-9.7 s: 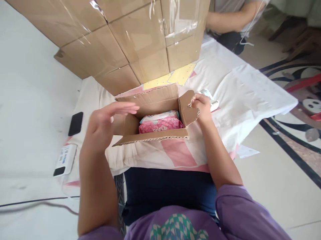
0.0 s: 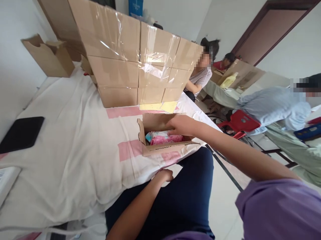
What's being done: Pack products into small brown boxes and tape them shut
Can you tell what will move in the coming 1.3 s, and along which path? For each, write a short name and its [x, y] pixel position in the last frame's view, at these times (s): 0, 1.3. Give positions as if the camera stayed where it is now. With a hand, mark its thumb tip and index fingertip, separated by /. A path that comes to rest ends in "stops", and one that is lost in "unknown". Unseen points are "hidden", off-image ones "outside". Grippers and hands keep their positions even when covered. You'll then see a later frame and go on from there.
small brown cardboard box: [166, 136] [159, 140]
pink wet wipes pack: [164, 139] [157, 141]
right hand: [169, 133]/[167, 130] [168, 145]/[158, 136]

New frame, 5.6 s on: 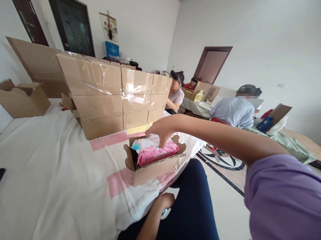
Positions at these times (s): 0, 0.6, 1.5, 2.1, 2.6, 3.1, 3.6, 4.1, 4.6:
small brown cardboard box: [155, 161] [155, 161] [155, 161] [152, 156] [154, 154] [157, 150] [158, 154] [149, 152] [151, 146]
pink wet wipes pack: [154, 151] [152, 153] [147, 157] [150, 157] [150, 157] [150, 157] hidden hidden hidden
right hand: [161, 149]/[148, 137] [158, 154]/[147, 144] [153, 152]/[150, 153] [152, 148]/[154, 144] [182, 143]/[170, 142] [177, 145]/[171, 139] [175, 144]/[169, 141] [173, 132]/[169, 132] [183, 137]/[179, 140]

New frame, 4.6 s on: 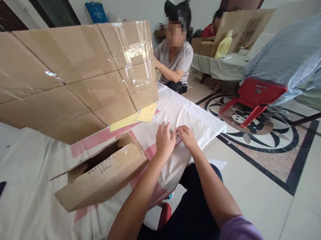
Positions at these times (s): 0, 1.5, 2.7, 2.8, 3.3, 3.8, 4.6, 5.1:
left hand: [174, 132]/[171, 124] [178, 140]/[169, 121] [177, 139]/[169, 121] [177, 140]/[170, 121] [177, 140]/[170, 121] [177, 140]/[169, 121] [111, 216]/[106, 217] outside
right hand: [179, 129]/[174, 134] [175, 133]/[174, 138] [179, 137]/[179, 141] [179, 136]/[178, 141] [179, 136]/[179, 142] [180, 139]/[181, 144] [115, 194]/[111, 197] outside

